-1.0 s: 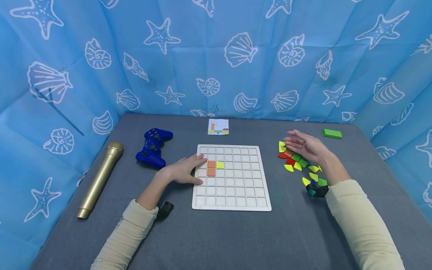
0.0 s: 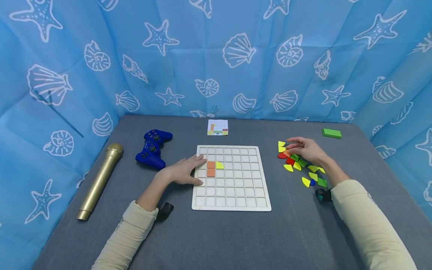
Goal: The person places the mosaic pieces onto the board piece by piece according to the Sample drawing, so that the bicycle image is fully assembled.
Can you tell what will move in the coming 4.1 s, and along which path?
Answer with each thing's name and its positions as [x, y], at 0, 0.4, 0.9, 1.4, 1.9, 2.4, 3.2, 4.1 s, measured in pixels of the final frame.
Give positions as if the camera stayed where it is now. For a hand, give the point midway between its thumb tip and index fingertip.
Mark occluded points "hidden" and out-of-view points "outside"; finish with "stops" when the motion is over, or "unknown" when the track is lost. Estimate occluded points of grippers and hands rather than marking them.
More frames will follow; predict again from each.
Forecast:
orange square mosaic tile: [288, 153] [287, 152] [288, 150] [291, 149] [290, 147] [279, 149] [253, 161] [230, 175]
right hand: [293, 146] [290, 150] [291, 149] [292, 148] [293, 146] [284, 148] [259, 161] [234, 175]

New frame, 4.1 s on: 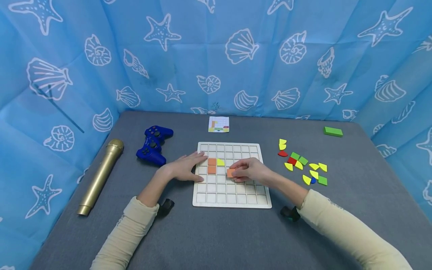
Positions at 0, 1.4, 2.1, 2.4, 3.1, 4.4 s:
orange square mosaic tile: [231, 173] [212, 178] stops
right hand: [236, 173] [218, 176] [219, 172] [224, 172] [256, 166] [310, 160]

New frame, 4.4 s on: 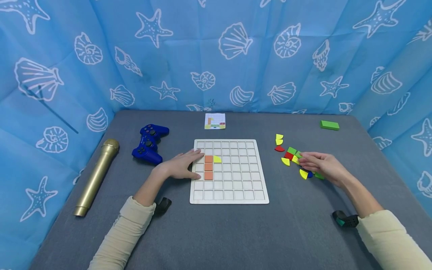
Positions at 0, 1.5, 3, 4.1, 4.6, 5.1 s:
yellow quarter-circle mosaic tile: [303, 174] [304, 173] [258, 169] [219, 180] [206, 182] [200, 183]
right hand: [306, 155] [302, 172] [262, 168] [223, 180] [210, 183] [204, 184]

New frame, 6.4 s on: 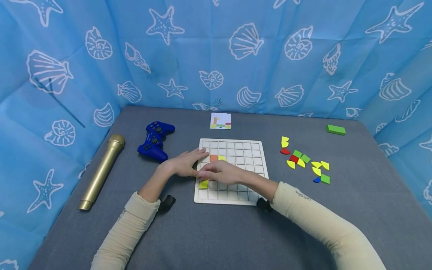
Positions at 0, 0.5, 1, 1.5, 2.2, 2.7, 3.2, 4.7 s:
right hand: [203, 176] [202, 177] [200, 180] [203, 176] [222, 165] [251, 157] [276, 155] [304, 154]

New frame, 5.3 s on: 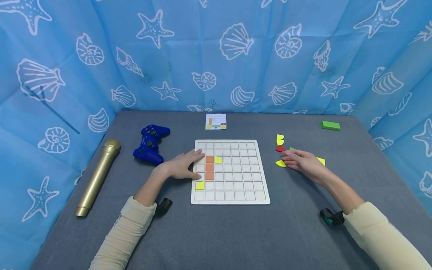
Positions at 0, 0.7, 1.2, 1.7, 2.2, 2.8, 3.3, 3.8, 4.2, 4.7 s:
yellow quarter-circle mosaic tile: [280, 164] [279, 163] [281, 159] [274, 159] [266, 159] [253, 162] [240, 168] [229, 174] [220, 180] [214, 184]
right hand: [289, 153] [283, 162] [283, 159] [278, 157] [268, 159] [255, 162] [244, 167] [233, 173] [224, 179] [217, 183]

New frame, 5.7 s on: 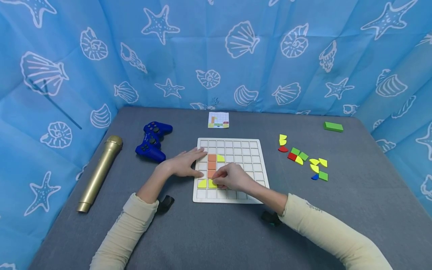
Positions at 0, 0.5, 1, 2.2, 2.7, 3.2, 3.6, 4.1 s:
right hand: [216, 182] [216, 181] [221, 177] [286, 156] [311, 154] [323, 154] [326, 154] [320, 163]

